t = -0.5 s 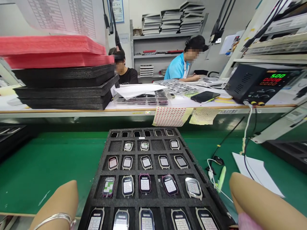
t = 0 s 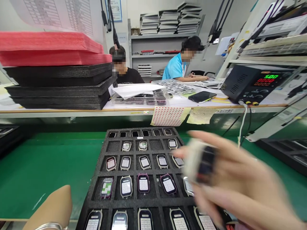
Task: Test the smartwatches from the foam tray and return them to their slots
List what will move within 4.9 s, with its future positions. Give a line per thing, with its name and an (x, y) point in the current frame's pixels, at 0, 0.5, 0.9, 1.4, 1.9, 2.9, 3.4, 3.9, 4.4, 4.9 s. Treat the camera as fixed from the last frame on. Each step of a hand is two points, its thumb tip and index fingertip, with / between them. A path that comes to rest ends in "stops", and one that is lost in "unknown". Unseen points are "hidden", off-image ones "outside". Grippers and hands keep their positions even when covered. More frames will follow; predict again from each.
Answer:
silver-cased smartwatch: hidden (116, 145) (136, 155) (133, 154) (133, 156) (121, 148) (116, 143) (114, 146) stops
silver-cased smartwatch: hidden (153, 151) (157, 154) (154, 155) (155, 161) (152, 138) (153, 141) (153, 140) (152, 141) (156, 145)
silver-cased smartwatch: (111, 164) (111, 164) (111, 164) (111, 164) (111, 164) (111, 164) (111, 164) (111, 164) (111, 162) (110, 145)

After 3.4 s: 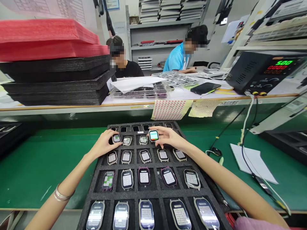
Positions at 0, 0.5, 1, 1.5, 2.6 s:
silver-cased smartwatch: (112, 157) (112, 157) (112, 157) (110, 141) (134, 144)
silver-cased smartwatch: hidden hidden hidden (173, 138) (154, 142)
left hand: (121, 142)/(120, 134) (114, 156)/(116, 150) (111, 161)/(111, 156) (111, 145)/(111, 137) (138, 152)/(137, 137)
right hand: (155, 141)/(149, 128) (155, 141)/(149, 127) (155, 142)/(150, 132) (178, 142)/(171, 135) (154, 143)/(150, 131)

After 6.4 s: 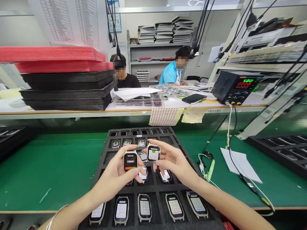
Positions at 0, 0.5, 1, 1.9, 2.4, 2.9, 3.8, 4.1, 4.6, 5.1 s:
silver-cased smartwatch: (130, 161) (135, 153) (135, 151) (132, 154) (132, 155) (113, 157) hidden hidden (113, 154) (113, 154)
silver-cased smartwatch: (153, 153) (151, 147) (151, 149) (150, 151) (155, 150) (165, 139) (168, 140) stops
silver-cased smartwatch: (126, 158) (126, 158) (126, 158) (126, 158) (126, 158) (126, 158) (126, 158) (130, 152) (138, 143) (140, 151)
silver-cased smartwatch: hidden hidden hidden hidden hidden (174, 155) (174, 155) (173, 155) (171, 155) (176, 145)
left hand: (142, 168)/(139, 146) (141, 153)/(141, 139) (142, 158)/(140, 139) (140, 157)/(139, 142) (141, 163)/(136, 139) (117, 161)/(118, 150) (125, 160)/(127, 154) (129, 157)/(132, 148) (145, 149)/(141, 135) (141, 149)/(143, 140)
right hand: (156, 162)/(149, 139) (149, 143)/(145, 137) (151, 156)/(146, 139) (151, 159)/(145, 141) (155, 156)/(150, 138) (167, 144)/(163, 134) (180, 158)/(170, 149) (178, 158)/(170, 150) (173, 158)/(167, 150) (180, 147)/(170, 137)

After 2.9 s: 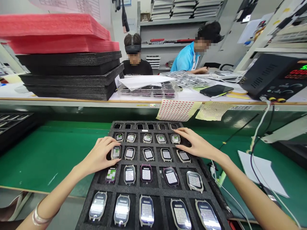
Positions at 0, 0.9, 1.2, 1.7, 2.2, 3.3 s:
silver-cased smartwatch: (130, 153) (130, 153) (134, 148) (143, 142) (145, 152) (142, 153)
silver-cased smartwatch: (183, 155) (183, 155) (183, 156) (181, 156) (191, 149) (168, 155)
left hand: (119, 158)/(122, 146) (128, 157)/(131, 151) (133, 155)/(137, 146) (152, 153)/(148, 135) (148, 152)/(151, 141) (145, 159)/(148, 144)
right hand: (178, 144)/(173, 131) (192, 162)/(180, 150) (189, 161)/(180, 151) (184, 160)/(176, 150) (199, 156)/(184, 139) (171, 149)/(162, 138)

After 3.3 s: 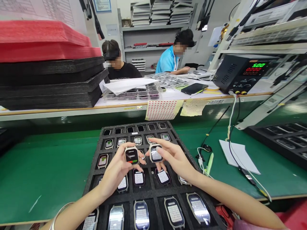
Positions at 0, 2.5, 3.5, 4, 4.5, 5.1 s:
silver-cased smartwatch: (156, 153) (169, 152) hidden hidden (191, 149) (155, 154)
right hand: (156, 147)/(148, 138) (178, 159)/(169, 134) unknown

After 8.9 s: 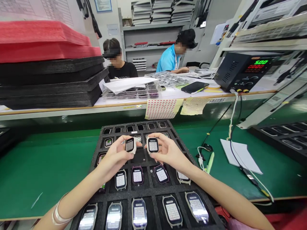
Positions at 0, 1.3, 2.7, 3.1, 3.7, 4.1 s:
silver-cased smartwatch: (130, 145) (132, 151) hidden hidden (91, 185) (129, 155)
silver-cased smartwatch: (153, 145) (155, 152) hidden hidden (158, 159) (150, 151)

